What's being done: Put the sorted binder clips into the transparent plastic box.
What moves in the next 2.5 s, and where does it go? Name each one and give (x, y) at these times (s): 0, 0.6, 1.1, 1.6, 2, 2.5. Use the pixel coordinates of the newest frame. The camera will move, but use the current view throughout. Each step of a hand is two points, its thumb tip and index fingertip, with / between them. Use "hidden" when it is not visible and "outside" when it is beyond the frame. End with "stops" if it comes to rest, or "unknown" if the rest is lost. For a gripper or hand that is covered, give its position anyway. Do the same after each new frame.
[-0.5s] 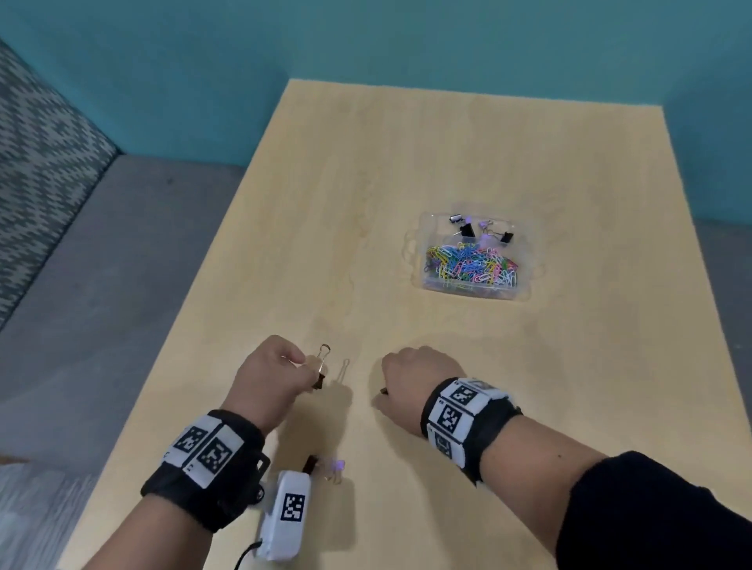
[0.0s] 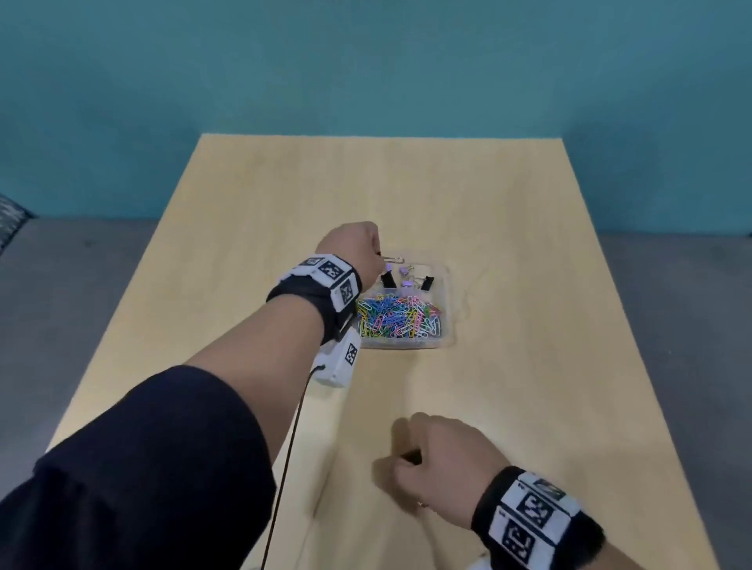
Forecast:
black binder clip: (389, 260) (369, 270) (352, 278) stops
black binder clip: (412, 456) (387, 258) stops
small black binder clip: outside outside outside outside outside (280, 405)
left hand: (372, 260)/(376, 257) (188, 546)/(188, 523) outside/(202, 569) outside/(228, 568) outside (290, 414)/(280, 417)
right hand: (396, 466)/(418, 464) (380, 246)/(399, 246) (303, 514)/(299, 480) outside/(245, 560) outside/(274, 563) (404, 403)/(390, 405)

